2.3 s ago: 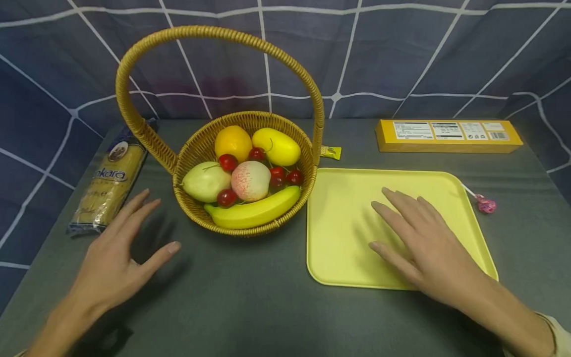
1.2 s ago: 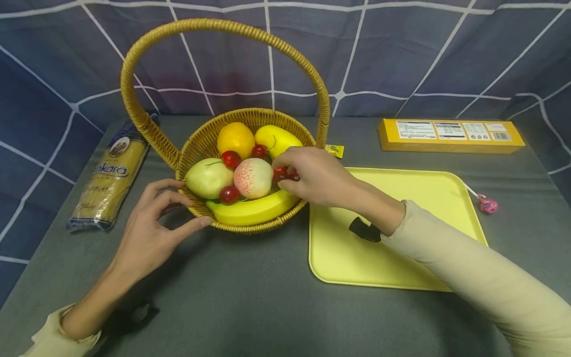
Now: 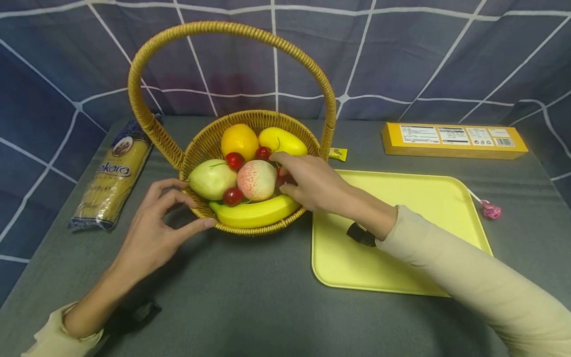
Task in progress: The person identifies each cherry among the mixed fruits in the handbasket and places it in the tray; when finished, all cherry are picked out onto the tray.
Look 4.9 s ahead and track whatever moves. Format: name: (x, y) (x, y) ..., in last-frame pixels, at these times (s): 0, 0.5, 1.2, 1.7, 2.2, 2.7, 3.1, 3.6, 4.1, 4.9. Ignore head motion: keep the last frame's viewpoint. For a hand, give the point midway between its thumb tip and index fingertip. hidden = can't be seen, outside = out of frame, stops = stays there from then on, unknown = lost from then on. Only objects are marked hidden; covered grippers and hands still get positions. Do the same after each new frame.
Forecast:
dark red cherry: (282, 180) (292, 182) (310, 184) (360, 199) (372, 208) (377, 208) stops
right hand: (272, 173) (272, 183) (302, 190) (355, 204) (366, 212) (357, 202) (309, 189) (284, 184) (286, 191) (281, 191)

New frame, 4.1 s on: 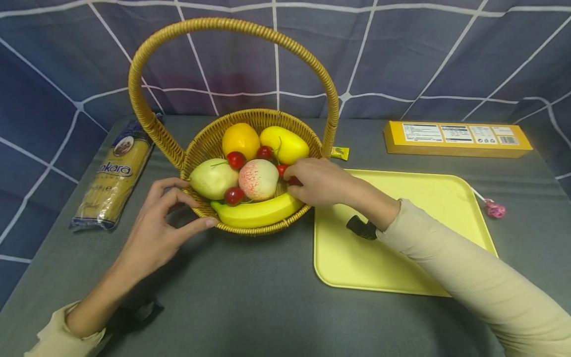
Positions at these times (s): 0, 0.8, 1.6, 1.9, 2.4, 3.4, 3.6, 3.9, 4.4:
dark red cherry: (294, 181) (294, 183) (287, 185) (291, 183) (296, 183) (371, 195) (392, 200) (409, 208) (408, 211)
right hand: (288, 191) (283, 190) (277, 191) (280, 189) (286, 190) (366, 202) (391, 207) (408, 212) (409, 212)

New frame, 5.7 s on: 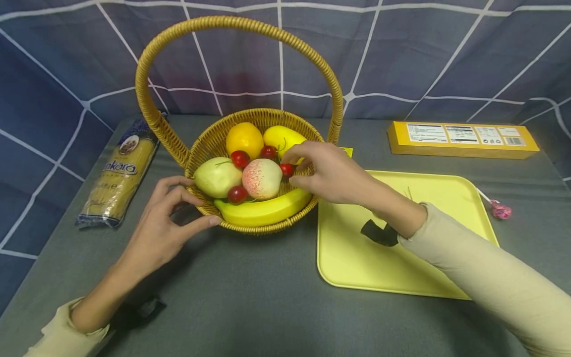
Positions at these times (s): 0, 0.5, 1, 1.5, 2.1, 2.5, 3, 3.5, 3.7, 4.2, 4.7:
bright red cherry: (287, 170) (286, 170) (286, 172) (289, 175) (293, 182) (319, 186) (398, 196) (443, 204) (444, 210) (434, 212) (434, 212)
right hand: (285, 173) (277, 171) (278, 175) (279, 171) (283, 187) (312, 193) (394, 201) (442, 208) (441, 216) (432, 209) (356, 204)

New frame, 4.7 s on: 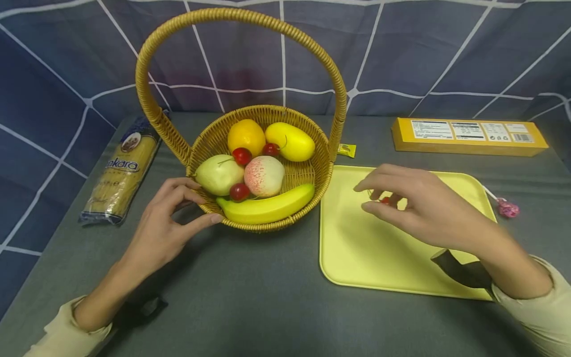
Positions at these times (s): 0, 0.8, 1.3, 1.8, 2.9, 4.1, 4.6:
dark red cherry: (270, 150) (270, 150) (270, 151) (272, 150) (299, 169) (394, 233) (393, 231)
right hand: (360, 202) (258, 152) (256, 150) (259, 154) (289, 170) (390, 241) (388, 238)

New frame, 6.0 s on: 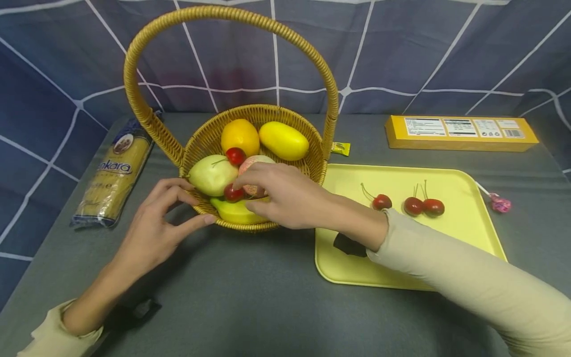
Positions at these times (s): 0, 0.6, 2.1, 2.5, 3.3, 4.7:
dark red cherry: (233, 192) (232, 192) (309, 190) (376, 195) (409, 231) hidden
right hand: (238, 198) (230, 198) (303, 196) (369, 202) (404, 236) (279, 189)

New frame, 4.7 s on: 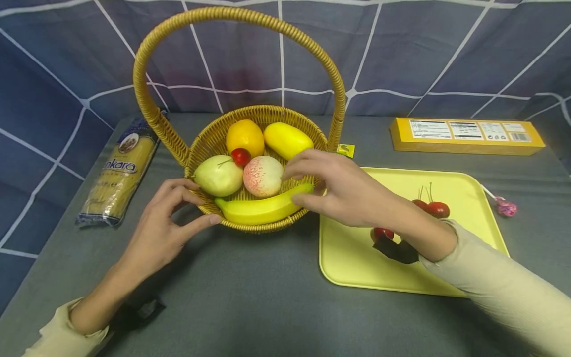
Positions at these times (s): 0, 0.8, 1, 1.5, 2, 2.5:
bright red cherry: (241, 157) (240, 159) (240, 159) (241, 163) (275, 182) (384, 199)
right hand: (285, 190) (234, 163) (234, 162) (232, 167) (268, 185) (381, 206)

